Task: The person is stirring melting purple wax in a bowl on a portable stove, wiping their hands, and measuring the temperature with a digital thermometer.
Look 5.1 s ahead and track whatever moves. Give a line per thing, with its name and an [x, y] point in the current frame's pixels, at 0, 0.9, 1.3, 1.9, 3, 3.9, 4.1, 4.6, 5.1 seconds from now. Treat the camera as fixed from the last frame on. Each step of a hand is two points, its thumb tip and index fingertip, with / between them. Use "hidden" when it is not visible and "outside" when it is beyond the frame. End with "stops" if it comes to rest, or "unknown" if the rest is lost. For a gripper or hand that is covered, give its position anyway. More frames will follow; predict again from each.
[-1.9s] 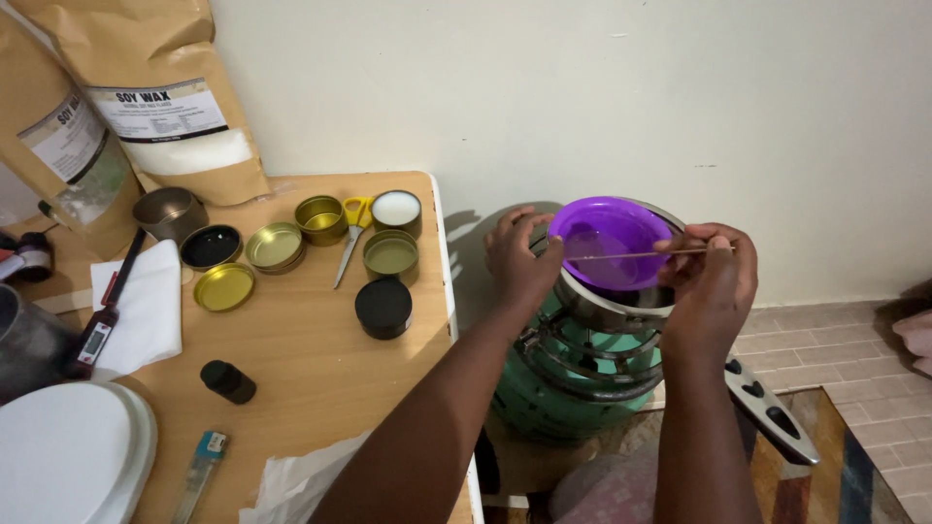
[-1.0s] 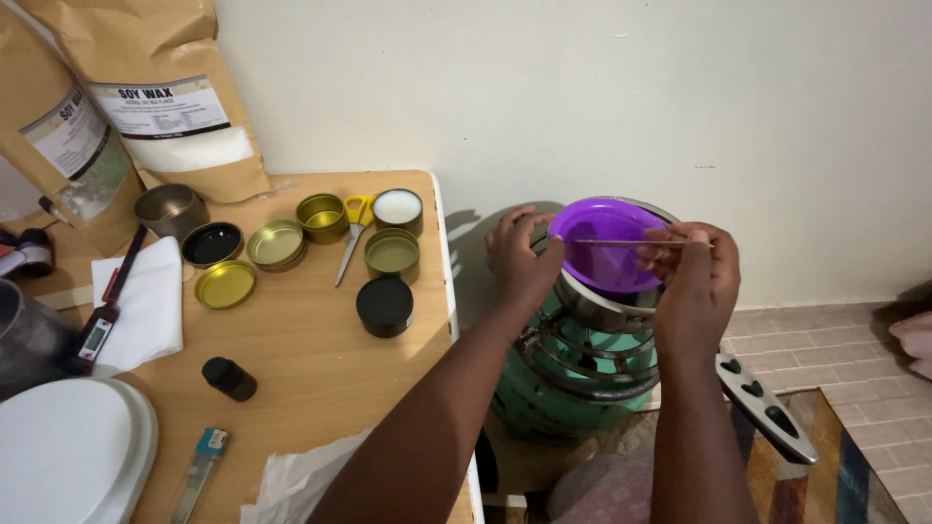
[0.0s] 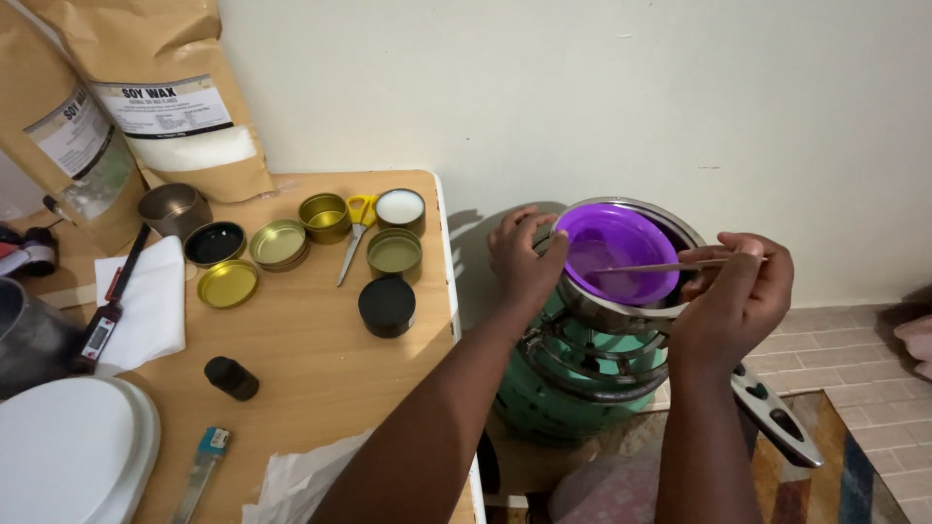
wooden stirring stick: [674, 266] [696, 250] [665, 265] [651, 242] [665, 268] [714, 233] [705, 245] [695, 256] [705, 256]
right hand: [753, 244]/[720, 240] [761, 236]/[717, 239] [742, 233]/[700, 250] [704, 229]/[675, 232] [706, 234]/[676, 241] [794, 239]/[775, 241] [803, 240]/[775, 242] [761, 237]/[740, 227] [789, 243]/[761, 233]

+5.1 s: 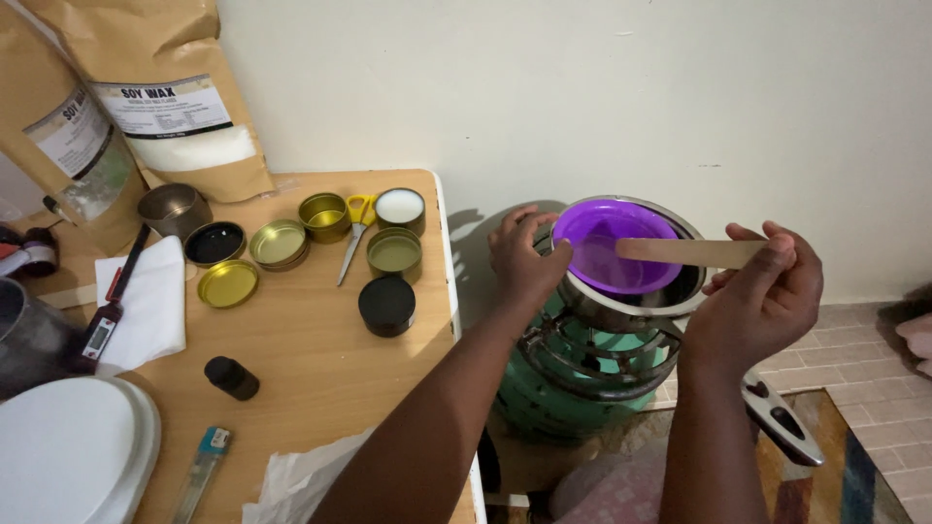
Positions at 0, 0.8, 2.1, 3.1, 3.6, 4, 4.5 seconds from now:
wooden stirring stick: [705, 253] [687, 263] [648, 243] [706, 248] [699, 251] stops
left hand: [565, 243]/[557, 220] [563, 243]/[558, 222] [568, 240]/[557, 222] [568, 236]/[558, 221] [569, 235]/[559, 221] [569, 233]/[559, 223] [578, 229]/[560, 225]
right hand: [789, 239]/[761, 229] [771, 239]/[741, 232] [720, 228]/[699, 222] [782, 245]/[763, 234] [773, 242]/[754, 232] stops

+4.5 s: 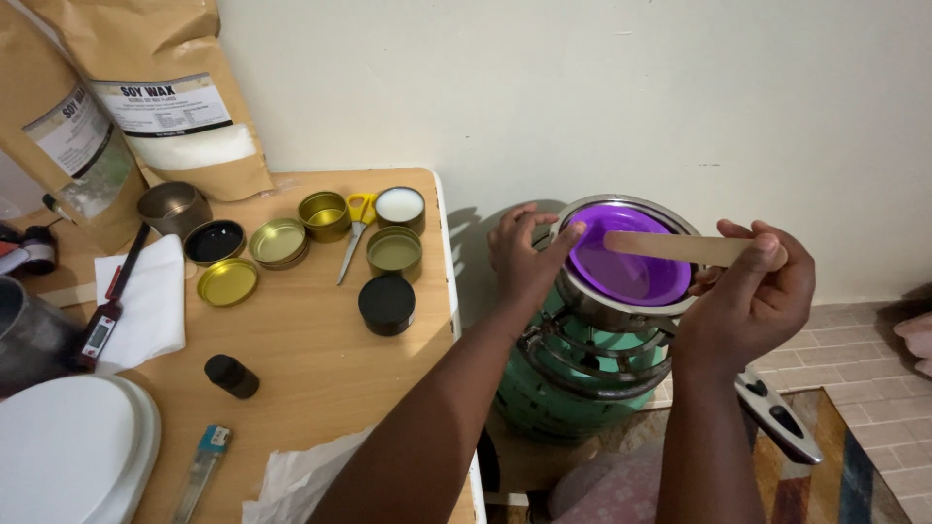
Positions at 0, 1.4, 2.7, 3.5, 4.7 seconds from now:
small purple bowl: [629, 255] [626, 253] [625, 252] [616, 249] [612, 246]
wooden stirring stick: [695, 249] [671, 258] [690, 249] [681, 265] [642, 247]
left hand: [578, 229]/[559, 225] [606, 258]/[553, 202] [565, 226]/[531, 206] [565, 251]/[541, 207] [569, 248]/[542, 209]
right hand: [775, 241]/[755, 230] [776, 276]/[746, 248] [764, 239]/[747, 241] [757, 240]/[727, 223] [684, 230]/[651, 234]

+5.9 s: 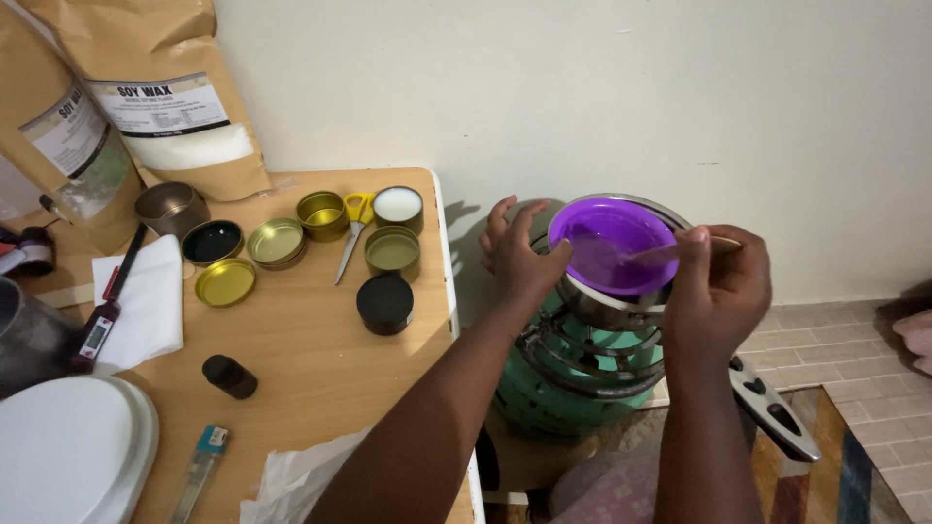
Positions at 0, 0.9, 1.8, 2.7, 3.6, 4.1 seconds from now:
wooden stirring stick: [674, 252] [656, 252] [690, 243] [661, 245] [704, 245] [668, 261]
left hand: [568, 246]/[555, 212] [566, 246]/[558, 219] [573, 242]/[558, 222] [580, 238]/[564, 244] stops
right hand: [701, 232]/[698, 234] [714, 230]/[693, 241] [738, 234]/[720, 233] [714, 232]/[692, 237] [776, 236]/[754, 234] [710, 235]/[692, 237]

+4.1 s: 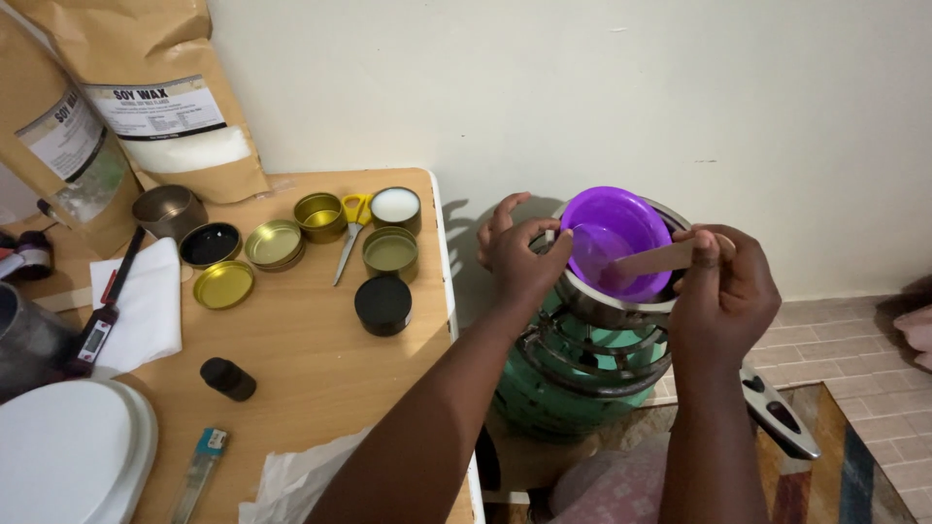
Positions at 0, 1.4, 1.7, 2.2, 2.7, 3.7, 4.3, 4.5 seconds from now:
wooden stirring stick: [666, 259] [656, 277] [653, 296] [635, 303] [648, 298] [219, 414] [86, 518] outside
left hand: [569, 237]/[565, 236] [554, 134]/[554, 137] [413, 150]/[461, 134] [465, 169]/[496, 168] [521, 292]/[521, 291] [162, 445]/[251, 459] outside outside
right hand: [708, 232]/[690, 234] [701, 299]/[694, 278] [676, 319]/[669, 303] [649, 330]/[642, 319] [616, 333]/[614, 317] [520, 488]/[505, 466] [510, 496]/[492, 466] [513, 499]/[497, 468]

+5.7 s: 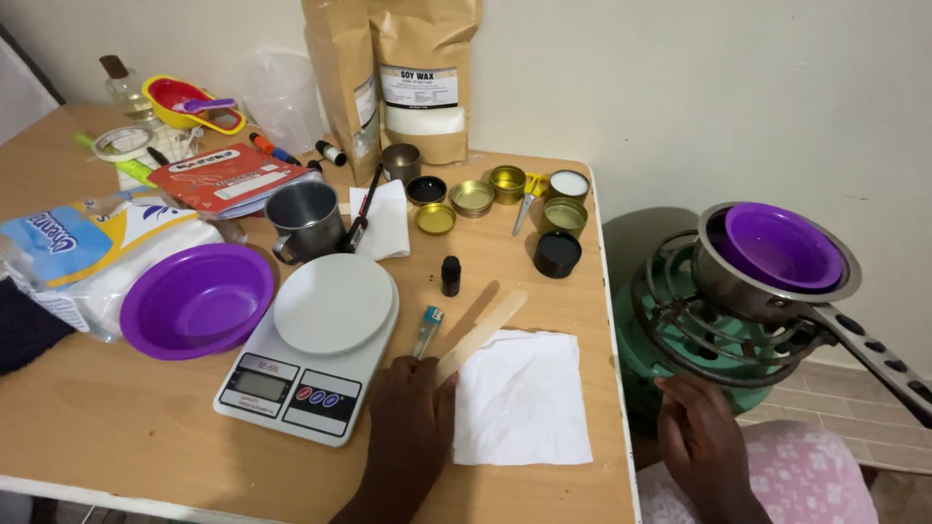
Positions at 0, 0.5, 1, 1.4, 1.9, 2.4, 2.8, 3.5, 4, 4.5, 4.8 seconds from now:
wooden stirring stick: [472, 342] [503, 335] stops
digital probe thermometer: [354, 234] [354, 234] [371, 196] [384, 166] [663, 308] [861, 327] outside [764, 254] [747, 265] [885, 249] [917, 244]
black thermometer probe cover: [371, 191] [371, 191] [371, 191] [406, 127] [593, 189] [730, 221] [665, 202] [547, 224] [474, 238] stops
left hand: [452, 378]/[440, 376] [410, 308]/[403, 310] [369, 219]/[367, 217] [379, 187]/[373, 175] [678, 286]/[662, 288] [757, 199]/[777, 243] [690, 189]/[705, 214] [491, 217]/[480, 219] [610, 258]/[590, 269] [717, 220]/[708, 218] [739, 218]/[723, 216]
right hand: [669, 404]/[660, 382] [634, 400]/[626, 378] [526, 383]/[510, 368] [563, 371]/[544, 366] [693, 339]/[727, 301] [883, 337]/[907, 338] outside [787, 252]/[804, 249] [759, 262]/[777, 256] [889, 253]/[924, 247] [931, 246]/outside

